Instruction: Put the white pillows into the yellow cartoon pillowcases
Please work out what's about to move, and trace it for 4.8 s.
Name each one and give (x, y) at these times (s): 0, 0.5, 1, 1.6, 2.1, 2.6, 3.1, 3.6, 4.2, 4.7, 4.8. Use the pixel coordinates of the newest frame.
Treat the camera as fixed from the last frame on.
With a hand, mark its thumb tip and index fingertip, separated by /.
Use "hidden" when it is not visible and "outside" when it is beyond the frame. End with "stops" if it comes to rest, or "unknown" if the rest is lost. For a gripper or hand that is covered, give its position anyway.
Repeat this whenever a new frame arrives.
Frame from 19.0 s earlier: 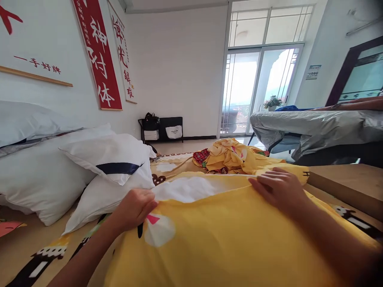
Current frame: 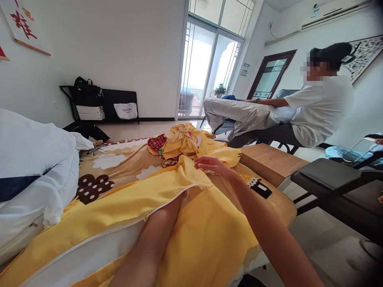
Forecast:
yellow cartoon pillowcase: (168, 231) (160, 202) (165, 205) (165, 208) (186, 219) (191, 216) (197, 221) (192, 222) (200, 223) (188, 212) (186, 213)
white pillow: (102, 254) (113, 237) (128, 238) (159, 272) (197, 263) (202, 259) (209, 268) (214, 275) (222, 286) (173, 265) (170, 258)
right hand: (196, 167)/(193, 163) (189, 158)/(187, 160) (193, 152)/(192, 153) (206, 139)/(205, 143) (217, 137)/(211, 141) (224, 148)/(227, 157) (227, 146)/(221, 151) (223, 138)/(221, 143) (229, 115)/(228, 124) (241, 164)/(240, 172) (235, 166)/(239, 177)

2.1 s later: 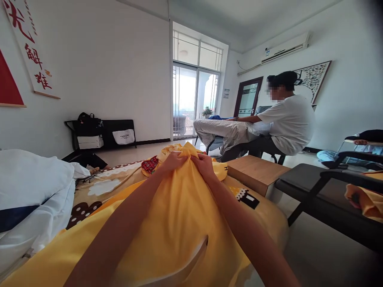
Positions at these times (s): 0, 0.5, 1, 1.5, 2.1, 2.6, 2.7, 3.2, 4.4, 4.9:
yellow cartoon pillowcase: (168, 231) (172, 229) (175, 230) (171, 232) (174, 229) (163, 220) (163, 222) (165, 223) hidden (183, 230)
white pillow: (177, 273) (181, 269) (185, 274) (188, 279) (189, 281) (147, 265) (146, 262) (151, 260) hidden (224, 223)
left hand: (189, 157)/(188, 161) (185, 156)/(183, 158) (194, 154)/(189, 157) (184, 168)/(178, 172) (198, 150)/(193, 151) (168, 132)/(165, 134) (165, 135)/(163, 137) (170, 125)/(164, 133) unknown
right hand: (189, 155)/(188, 159) (199, 164)/(202, 172) (198, 162)/(196, 167) (195, 156)/(195, 160) (192, 140)/(194, 146) (204, 175)/(207, 182) (201, 178)/(208, 187) (218, 190)/(217, 201) unknown

